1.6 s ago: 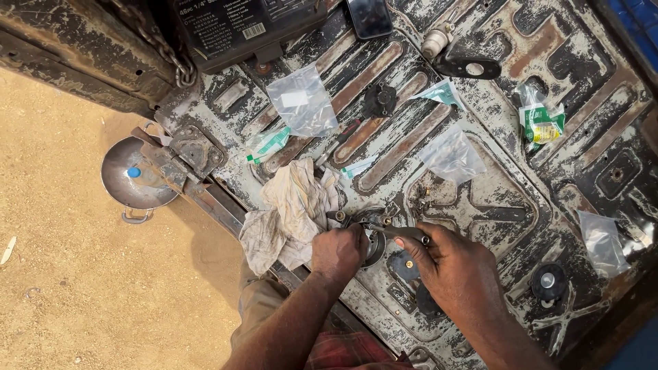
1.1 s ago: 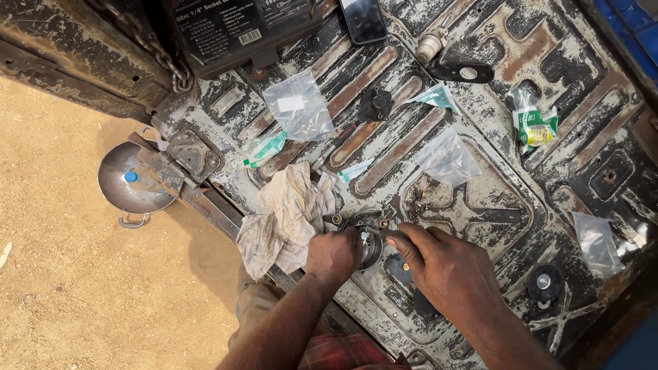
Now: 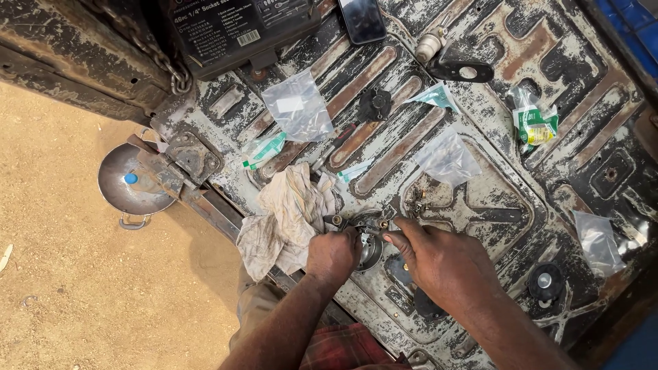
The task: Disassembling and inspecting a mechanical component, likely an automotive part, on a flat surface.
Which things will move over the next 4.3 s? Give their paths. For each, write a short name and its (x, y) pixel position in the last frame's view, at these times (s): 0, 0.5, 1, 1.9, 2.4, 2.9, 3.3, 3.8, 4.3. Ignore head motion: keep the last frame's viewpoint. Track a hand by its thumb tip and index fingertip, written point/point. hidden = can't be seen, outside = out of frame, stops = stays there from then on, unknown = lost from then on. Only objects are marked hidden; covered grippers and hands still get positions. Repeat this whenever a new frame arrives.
right hand: (396, 251)/(397, 222) (393, 256)/(397, 224) (395, 265)/(385, 235) (396, 250)/(404, 226) (397, 259)/(387, 226) (393, 260)/(390, 238) (396, 257)/(395, 239) (397, 256)/(405, 236) (394, 263)/(394, 233)

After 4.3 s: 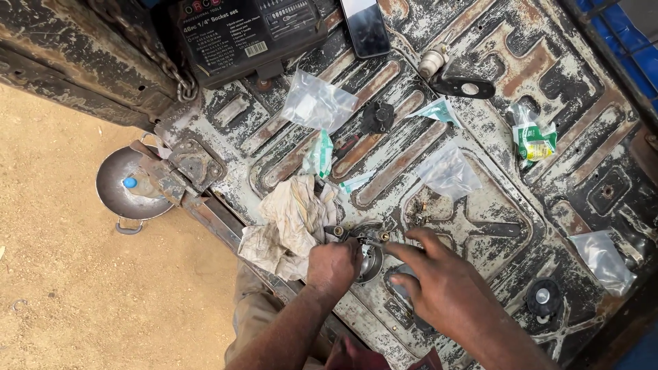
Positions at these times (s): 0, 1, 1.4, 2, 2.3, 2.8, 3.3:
black-handled screwdriver: (397, 249) (393, 249) (387, 244) (389, 240) (378, 243) (379, 253) (376, 253)
round metal regulator body: (366, 255) (369, 255) (366, 251) (366, 249) (359, 250) (358, 259) (351, 256)
left hand: (361, 247)/(354, 253) (361, 248)/(356, 251) (356, 257)/(351, 261) (348, 270)/(352, 192) (348, 276)/(348, 213) (346, 283)/(340, 227) (343, 279)/(341, 221)
right hand: (395, 272)/(395, 243) (406, 277)/(393, 247) (399, 271)/(398, 257) (402, 263)/(399, 245) (390, 256)/(397, 247) (369, 256)/(385, 262) (368, 251)/(384, 267)

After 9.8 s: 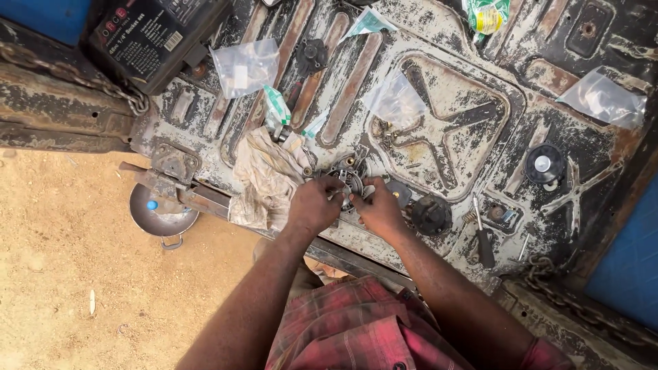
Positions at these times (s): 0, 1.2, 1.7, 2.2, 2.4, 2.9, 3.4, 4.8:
black diaphragm with green rim and metal center: (543, 163) (543, 163) (543, 163) (543, 163) (543, 163) (549, 160) (555, 159) (385, 186)
left hand: (342, 196)/(341, 186) (324, 186)/(327, 174) (312, 179)/(304, 171) (303, 202)/(309, 185) (292, 215)/(304, 199) (394, 236)/(397, 231) unknown
right hand: (351, 197)/(364, 184) (351, 193)/(361, 184) (357, 187)/(361, 174) (404, 193)/(406, 190) (495, 166)/(526, 159) (515, 172)/(543, 165) (537, 172)/(547, 172) (373, 185)/(377, 179)

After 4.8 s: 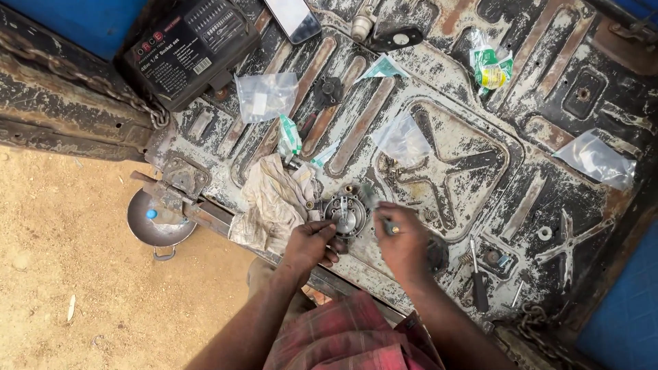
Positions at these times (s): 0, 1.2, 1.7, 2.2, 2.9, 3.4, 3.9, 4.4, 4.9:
round metal regulator body: (345, 216) (347, 219) (346, 220) (343, 224) (346, 227) stops
black diaphragm with green rim and metal center: (389, 224) (337, 220) (334, 224) (332, 224) (337, 227) (327, 225) stops
round dark metal cover: (435, 253) (435, 253) (435, 253) (435, 253) (435, 253) (435, 253) (433, 249) (345, 226) (384, 217)
left hand: (333, 228)/(337, 225) (319, 206)/(350, 237) (338, 219)/(346, 243) (332, 240)/(327, 247) (323, 227)/(320, 225) (313, 229)/(313, 223) (311, 210)/(320, 194) (320, 217)/(324, 203) (332, 208)/(341, 208)
right hand: (374, 219)/(378, 214) (349, 238)/(346, 232) (352, 242)/(351, 238) (349, 256)/(345, 247) (364, 225)/(367, 215) (415, 236)/(421, 226) (433, 258)/(437, 251) (356, 248)/(353, 239) (399, 234)/(396, 222)

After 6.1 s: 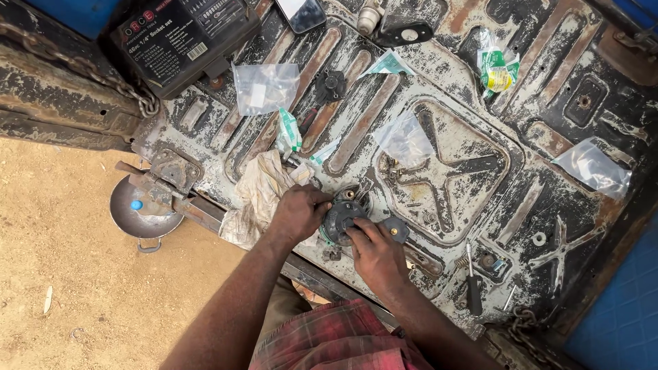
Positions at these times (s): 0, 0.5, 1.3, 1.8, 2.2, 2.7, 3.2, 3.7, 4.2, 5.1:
left hand: (331, 206)/(330, 199) (331, 207)/(330, 199) (331, 205)/(332, 198) (330, 209)/(332, 199) (329, 209)/(329, 200) (328, 210)/(329, 202) (328, 219)/(323, 214) (321, 233)/(311, 223) (316, 234)/(330, 194) (320, 239)/(332, 195)
right hand: (352, 245)/(351, 232) (348, 244)/(351, 227) (347, 251)/(356, 251) (345, 251)/(353, 253) (350, 247)/(356, 249) (349, 249)/(358, 252) (383, 228)/(375, 227) (380, 218)/(374, 212) (351, 236)/(363, 232) (357, 226)/(363, 221)

